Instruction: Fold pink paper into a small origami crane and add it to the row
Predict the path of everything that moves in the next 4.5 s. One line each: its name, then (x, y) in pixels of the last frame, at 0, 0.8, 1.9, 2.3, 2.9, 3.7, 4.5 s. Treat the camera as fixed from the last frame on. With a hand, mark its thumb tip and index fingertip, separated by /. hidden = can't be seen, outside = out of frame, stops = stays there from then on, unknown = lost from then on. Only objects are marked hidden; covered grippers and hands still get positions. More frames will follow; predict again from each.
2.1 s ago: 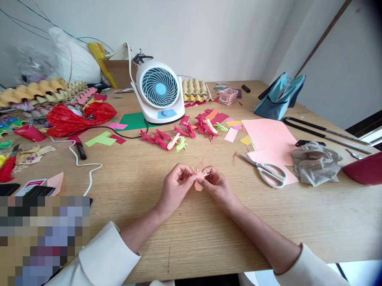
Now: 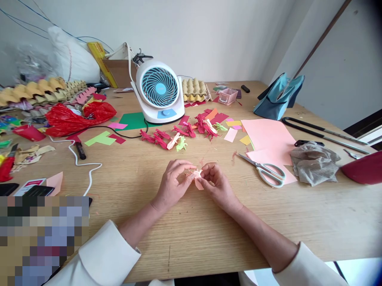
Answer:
left hand: (194, 173)/(196, 171) (198, 179)/(197, 179) (199, 178)/(194, 180) (199, 178)/(198, 181) (199, 179)/(197, 181) (196, 177)/(192, 183) (199, 178)/(196, 182)
right hand: (198, 178)/(203, 172) (199, 180)/(203, 180) (200, 181)/(201, 182) (200, 179)/(202, 182) (199, 179)/(202, 181) (198, 184)/(197, 180) (198, 183)/(200, 184)

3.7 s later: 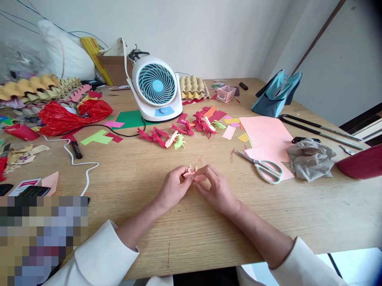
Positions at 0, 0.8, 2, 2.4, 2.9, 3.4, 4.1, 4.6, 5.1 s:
left hand: (195, 174)/(190, 180) (197, 176)/(194, 180) (189, 171)/(191, 167) (188, 170)/(192, 167) (189, 174)/(194, 171) (191, 175)/(194, 173) stops
right hand: (196, 181)/(195, 178) (196, 180)/(199, 181) (204, 174)/(204, 172) (203, 174)/(201, 172) (203, 176)/(200, 175) (202, 177)/(201, 175) (199, 176)/(201, 174) stops

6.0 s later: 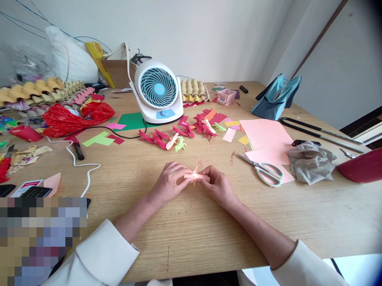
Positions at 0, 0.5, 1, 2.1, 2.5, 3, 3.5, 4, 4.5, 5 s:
small pink origami figure: (195, 176) (195, 177) (194, 177) (193, 179) (193, 179) (191, 176) (202, 152) (192, 140) stops
left hand: (192, 177)/(194, 175) (192, 177)/(194, 175) (192, 177)/(194, 175) (192, 179)/(194, 178) (192, 179)/(193, 178) (193, 180)/(195, 166) (178, 163)/(176, 153) (180, 166)/(179, 156) (180, 167)/(181, 159) (177, 155)/(179, 153)
right hand: (199, 179)/(200, 178) (197, 182)/(196, 178) (197, 182)/(196, 178) (199, 182)/(195, 182) (198, 182)/(194, 181) (197, 180)/(196, 177) (204, 155)/(206, 154) (194, 143)/(197, 142) (203, 149)/(202, 148) (193, 148)/(197, 144)

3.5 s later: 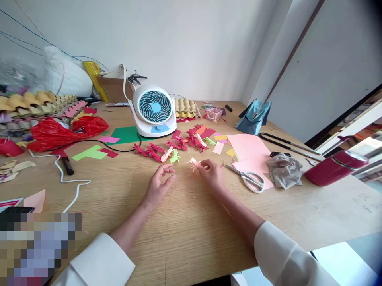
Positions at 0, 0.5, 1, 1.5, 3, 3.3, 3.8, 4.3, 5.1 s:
small pink origami figure: (196, 164) (186, 154) stops
left hand: (174, 175)/(172, 166) (176, 178)/(175, 169) (176, 179)/(176, 171) (173, 167)/(175, 166) (158, 171)/(157, 174) (160, 170)/(156, 180) (162, 171)/(155, 182) (164, 172)/(155, 182) (211, 186)/(208, 189)
right hand: (198, 167)/(199, 166) (188, 156)/(190, 155) (196, 161)/(195, 160) (187, 160)/(191, 157) (206, 147)/(203, 151) (205, 147)/(203, 151) (204, 147)/(202, 151) (198, 160)/(197, 163) (248, 174)/(250, 175)

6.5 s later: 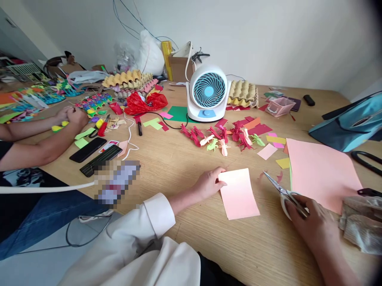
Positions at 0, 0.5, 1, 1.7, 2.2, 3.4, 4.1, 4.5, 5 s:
small pink paper sheet: (239, 193) (225, 191) (225, 177) (222, 185) (219, 173) (216, 180) (210, 189) stops
small pink paper sheet: hidden hidden (236, 172) (233, 181) (245, 187) (243, 180) stops
left hand: (226, 184)/(227, 174) (218, 176)/(214, 179) (211, 165)/(205, 172) (212, 167)/(204, 173) (207, 163)/(201, 169) (207, 164)/(206, 158) (209, 176)/(213, 180) (212, 180)/(217, 185) (215, 185)/(211, 186)
right hand: (286, 203)/(291, 198) (287, 195)/(288, 190) (235, 179)/(234, 180) (235, 183)/(244, 194) (253, 178)/(252, 184) (230, 191)/(227, 189) (224, 197)/(226, 196) (224, 191)/(229, 193) (223, 191)/(227, 194)

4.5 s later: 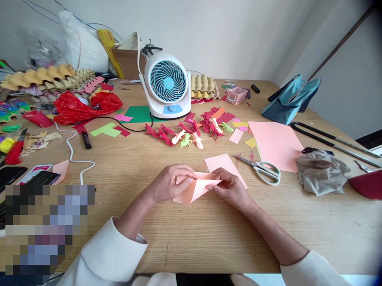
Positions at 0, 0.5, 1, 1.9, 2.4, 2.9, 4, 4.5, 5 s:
left hand: (193, 178)/(199, 182) (197, 183)/(193, 185) (195, 186)/(192, 187) (192, 179)/(188, 182) (193, 178)/(189, 181) (195, 178)/(189, 181) (194, 177)/(189, 180) (194, 177)/(189, 175) (194, 180)/(196, 170)
right hand: (208, 187)/(213, 187) (207, 187)/(212, 188) (207, 187)/(213, 191) (213, 179)/(214, 183) (215, 177)/(214, 171) (216, 175)/(215, 175) (216, 174)/(216, 176) (216, 175)/(216, 177) (212, 179)/(211, 179)

